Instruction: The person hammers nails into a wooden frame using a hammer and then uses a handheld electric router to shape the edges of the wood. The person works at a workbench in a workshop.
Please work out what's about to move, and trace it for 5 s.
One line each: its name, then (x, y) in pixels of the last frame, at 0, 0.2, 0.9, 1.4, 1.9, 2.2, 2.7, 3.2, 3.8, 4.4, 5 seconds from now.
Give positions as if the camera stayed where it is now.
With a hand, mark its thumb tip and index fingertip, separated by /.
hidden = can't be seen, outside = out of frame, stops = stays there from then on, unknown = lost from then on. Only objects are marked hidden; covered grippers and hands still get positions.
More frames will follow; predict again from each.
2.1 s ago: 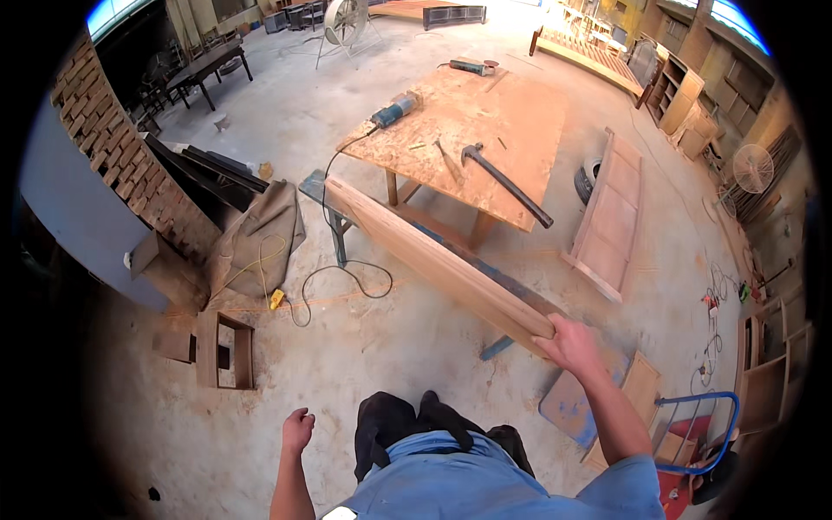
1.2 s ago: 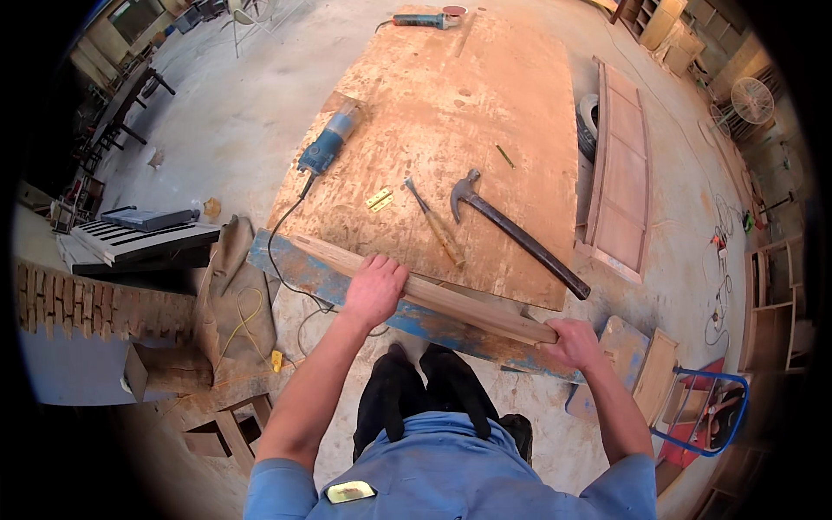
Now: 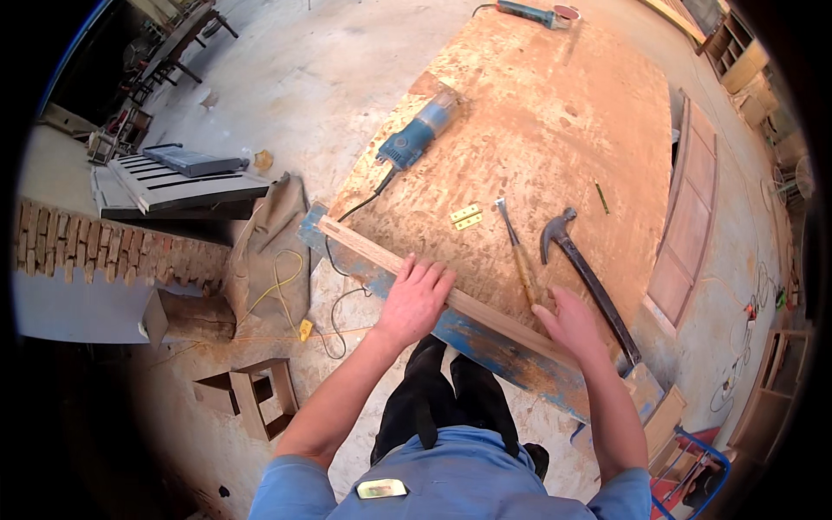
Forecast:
wood-handled chisel: (517, 253) (517, 250) (478, 331) (247, 231) (268, 220) (274, 219) (274, 214) (284, 198) (282, 198) (291, 198) (300, 202)
claw hammer: (589, 279) (589, 279) (589, 279) (596, 280) (594, 275) (595, 276) (596, 277) (598, 279) (602, 247) (523, 191) (346, 166)
left hand: (439, 304)/(449, 272) (439, 311)/(440, 274) (438, 295)/(453, 273) (302, 235)/(303, 238) (323, 234)/(318, 229) (327, 236)/(322, 232) (328, 234)/(323, 231) (333, 231)/(329, 229) (333, 230)/(326, 231) (339, 231)/(329, 232) (341, 232)/(329, 235)
right hand: (537, 310)/(550, 294) (517, 291)/(536, 282) (513, 344)/(491, 361) (614, 301)/(626, 283) (596, 299)/(607, 283) (596, 300)/(608, 285) (597, 298)/(608, 283) (599, 297)/(608, 285) (597, 264)/(601, 270) (507, 226)/(508, 200) (353, 188)/(332, 142)

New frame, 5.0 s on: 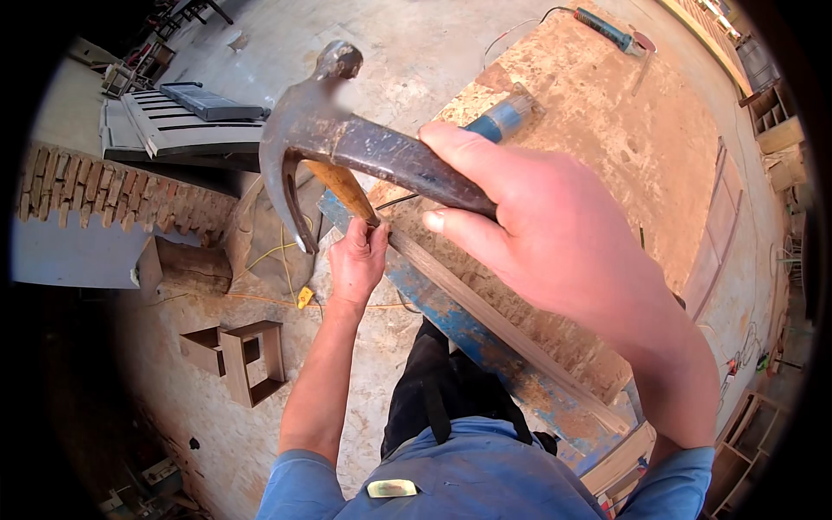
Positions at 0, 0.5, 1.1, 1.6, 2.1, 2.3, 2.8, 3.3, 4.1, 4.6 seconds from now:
wood-handled chisel: (345, 186) (354, 197) (302, 194) (321, 225) (337, 221) (342, 216) (353, 214) (382, 231) (370, 226) (303, 235)
claw hammer: (435, 175) (429, 182) (549, 331) (550, 365) (548, 371) (547, 371) (552, 361) (525, 278) (552, 263) (546, 367)
left hand: (386, 227)/(371, 228) (387, 228)/(374, 226) (358, 214)/(359, 212) (383, 249)/(382, 238) (394, 249)/(392, 238) (395, 247)/(393, 237) (400, 251)/(398, 240) (409, 257)/(405, 240) (405, 256)/(404, 245) (371, 236)/(368, 230)
right hand: (462, 222)/(442, 151) (454, 229)/(451, 173) (540, 348)/(543, 322) (538, 382)/(544, 353) (540, 383)/(541, 354) (539, 383)/(541, 356) (542, 376)/(545, 351) (535, 329)/(547, 254) (556, 320)/(567, 256) (537, 381)/(544, 355)

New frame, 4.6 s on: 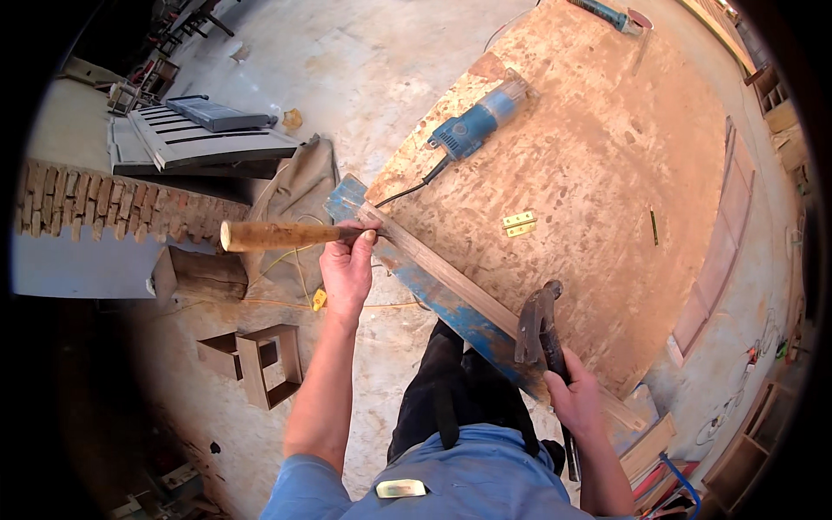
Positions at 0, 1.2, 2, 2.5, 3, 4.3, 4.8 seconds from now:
wood-handled chisel: (302, 234) (322, 254) (348, 214) (338, 205) (329, 196) (382, 184) (373, 197)
claw hammer: (555, 361) (544, 360) (547, 312) (443, 214) (498, 202) (487, 202) (473, 205)
left hand: (369, 232)/(366, 225) (382, 239)/(382, 234) (389, 228)/(384, 221) (384, 231)/(376, 220) (383, 226)/(374, 220) (404, 228)/(392, 229) (402, 230)/(392, 228)
right hand: (546, 376)/(553, 349) (534, 377)/(545, 347) (547, 349)/(556, 307) (465, 266)/(451, 190) (520, 257)/(522, 193) (504, 257)/(505, 182) (503, 257)/(499, 183)

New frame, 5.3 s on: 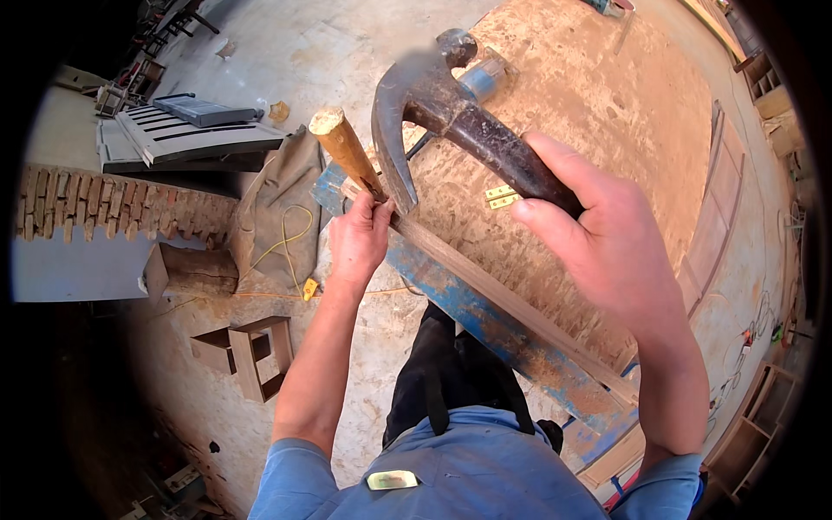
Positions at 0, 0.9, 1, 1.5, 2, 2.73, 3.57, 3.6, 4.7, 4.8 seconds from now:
wood-handled chisel: (354, 159) (343, 160) (342, 159) (342, 162) (344, 166) (366, 174) (396, 147) (422, 155) (597, 325) (596, 322)
claw hammer: (507, 156) (486, 165) (484, 165) (485, 167) (485, 171) (468, 162) (631, 410) (632, 418) (554, 476) (557, 475)
left hand: (388, 205)/(376, 206) (394, 211)/(385, 200) (394, 210)/(385, 199) (395, 211)/(385, 200) (393, 212)/(384, 202) (391, 212)/(379, 211) (470, 198)/(470, 188) (489, 210)/(489, 199) (606, 363)/(604, 362) (604, 362)/(603, 360)
right hand: (530, 213)/(529, 150) (511, 220)/(511, 153) (511, 223)/(511, 154) (509, 224)/(509, 159) (506, 226)/(511, 160) (496, 222)/(491, 144) (622, 412)/(644, 383) (623, 420)/(645, 393) (550, 478)/(560, 463) (553, 477)/(561, 462)

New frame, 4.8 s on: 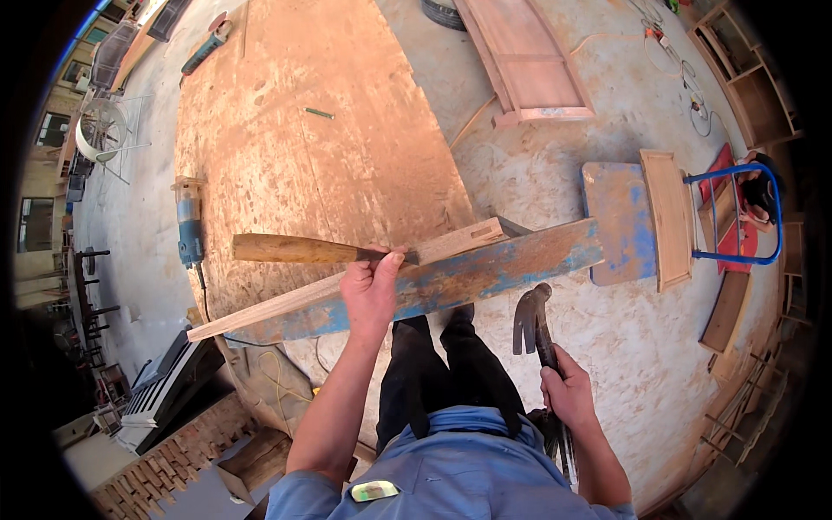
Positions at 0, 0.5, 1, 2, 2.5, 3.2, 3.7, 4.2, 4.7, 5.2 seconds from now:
wooden cabinet door panel: (338, 283) (338, 283) (338, 283) (338, 283) (338, 283) (338, 283) (338, 283) (338, 283) (394, 245) (390, 242)
wood-handled chisel: (322, 251) (323, 251) (324, 253) (353, 242) (373, 245) (395, 283) (405, 301) (553, 321) (567, 372) (533, 389)
claw hammer: (550, 364) (549, 363) (548, 362) (524, 281) (476, 266) (464, 287) (566, 276) (543, 332) (557, 384) (533, 402)
left hand: (395, 254)/(394, 253) (397, 253)/(398, 252) (399, 253)/(397, 255) (415, 255)/(412, 252) (420, 256)/(414, 255) (419, 271)/(419, 260) (401, 310)/(399, 305) (501, 334)/(499, 325) (365, 289)/(371, 265) (358, 267)/(360, 256)

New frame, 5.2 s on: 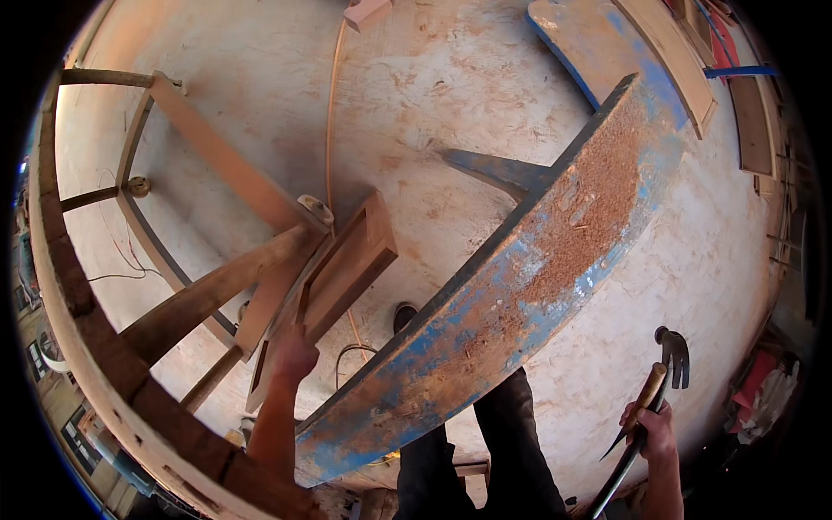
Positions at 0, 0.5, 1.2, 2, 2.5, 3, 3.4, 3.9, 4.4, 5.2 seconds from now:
wooden cabinet door panel: (325, 289) (359, 378) outside (395, 502) (392, 514) outside outside outside hidden outside
wood-handled chisel: (638, 407) (651, 416) (718, 349) (574, 305) (562, 282) (625, 297) (711, 319) hidden hidden hidden
claw hammer: (643, 429) (659, 439) (716, 386) (558, 338) (583, 275) (580, 235) (681, 392) hidden hidden hidden
left hand: (311, 349)/(304, 331) (296, 463)/(282, 449) outside outside outside outside outside outside unknown
right hand: (639, 410)/(637, 406) (652, 420)/(651, 408) (739, 328)/(713, 331) (565, 318)/(539, 317) (547, 313)/(522, 301) (548, 286)/(514, 277) (740, 304)/(708, 289) unknown

